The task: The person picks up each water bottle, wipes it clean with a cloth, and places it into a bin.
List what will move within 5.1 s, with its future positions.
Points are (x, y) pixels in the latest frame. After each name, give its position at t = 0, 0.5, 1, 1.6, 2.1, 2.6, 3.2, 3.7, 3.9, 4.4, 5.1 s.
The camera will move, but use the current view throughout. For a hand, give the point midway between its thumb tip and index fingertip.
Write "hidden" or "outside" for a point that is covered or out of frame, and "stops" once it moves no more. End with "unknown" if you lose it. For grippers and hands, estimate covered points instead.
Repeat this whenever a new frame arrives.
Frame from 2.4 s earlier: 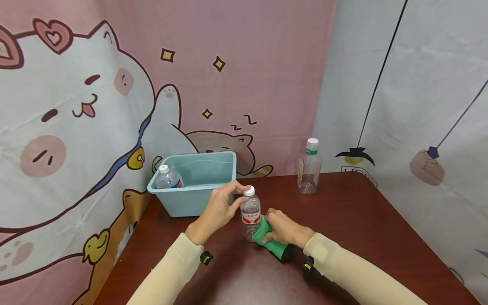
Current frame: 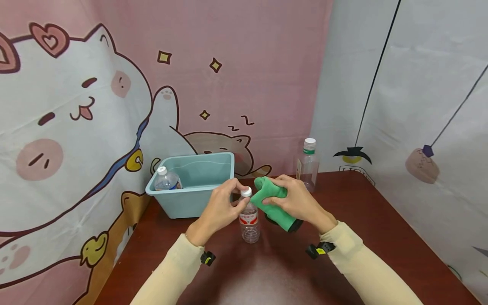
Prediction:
green cloth: (275, 208) (278, 206) (270, 211) (260, 220) (268, 238) (269, 244) (268, 237) (263, 217) (262, 214) (260, 219) (268, 243)
right hand: (269, 191) (275, 187) (264, 197) (255, 211) (264, 230) (264, 241) (263, 230) (258, 202) (256, 200) (256, 210) (266, 241)

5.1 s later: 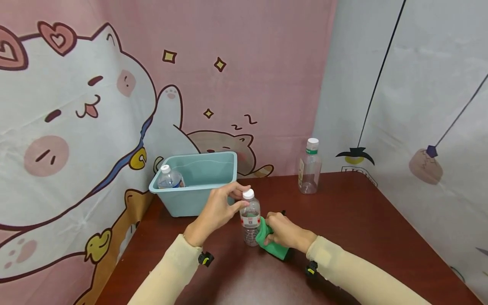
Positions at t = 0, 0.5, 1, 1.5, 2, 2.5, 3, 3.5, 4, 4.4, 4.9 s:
green cloth: (271, 242) (271, 238) (268, 219) (262, 213) (263, 214) (271, 231) (272, 242) (272, 243) (271, 235) (270, 222) (263, 213)
right hand: (268, 240) (266, 232) (264, 207) (258, 200) (259, 204) (266, 221) (269, 239) (268, 239) (267, 224) (266, 210) (260, 200)

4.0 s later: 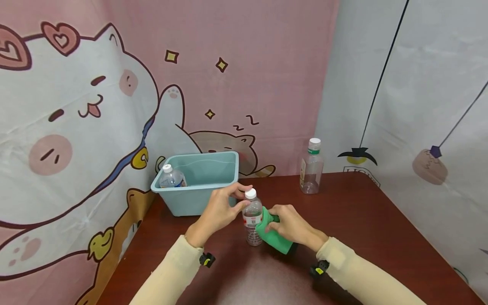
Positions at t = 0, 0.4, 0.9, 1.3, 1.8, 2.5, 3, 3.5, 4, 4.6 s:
green cloth: (272, 235) (271, 222) (264, 213) (269, 212) (281, 203) (269, 213) (275, 233) (276, 241) (276, 234) (272, 215)
right hand: (269, 224) (267, 210) (262, 200) (268, 199) (282, 189) (267, 200) (271, 223) (271, 236) (272, 225) (268, 200)

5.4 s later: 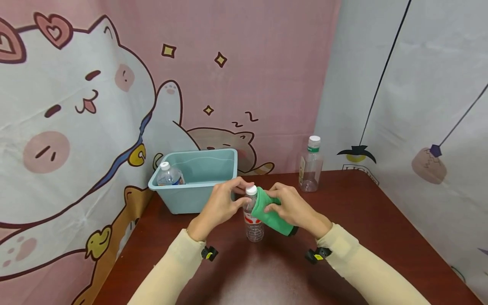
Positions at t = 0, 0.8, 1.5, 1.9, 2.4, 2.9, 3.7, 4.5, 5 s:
green cloth: (271, 215) (275, 239) (275, 233) (275, 223) (268, 211) (268, 212) (276, 234) (276, 239) (276, 231)
right hand: (268, 202) (273, 232) (272, 224) (271, 210) (265, 197) (265, 198) (272, 225) (273, 231) (271, 221)

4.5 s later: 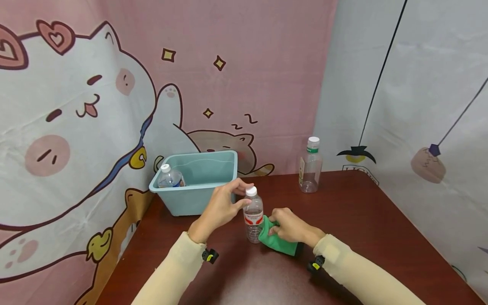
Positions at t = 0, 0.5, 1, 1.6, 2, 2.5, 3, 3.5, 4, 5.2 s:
green cloth: (276, 240) (276, 232) (272, 218) (268, 213) (279, 205) (275, 208) (277, 219) (280, 235) (279, 239) (268, 212)
right hand: (273, 232) (271, 222) (269, 204) (267, 199) (278, 192) (272, 192) (275, 207) (277, 224) (277, 229) (267, 197)

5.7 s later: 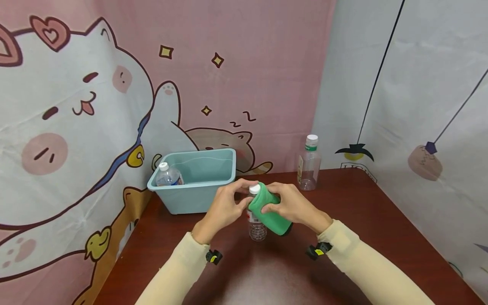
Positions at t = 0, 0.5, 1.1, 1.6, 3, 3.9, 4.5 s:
green cloth: (269, 213) (277, 231) (278, 237) (278, 225) (276, 226) (278, 237) (277, 224)
right hand: (265, 203) (271, 222) (272, 230) (272, 214) (271, 217) (273, 231) (271, 213)

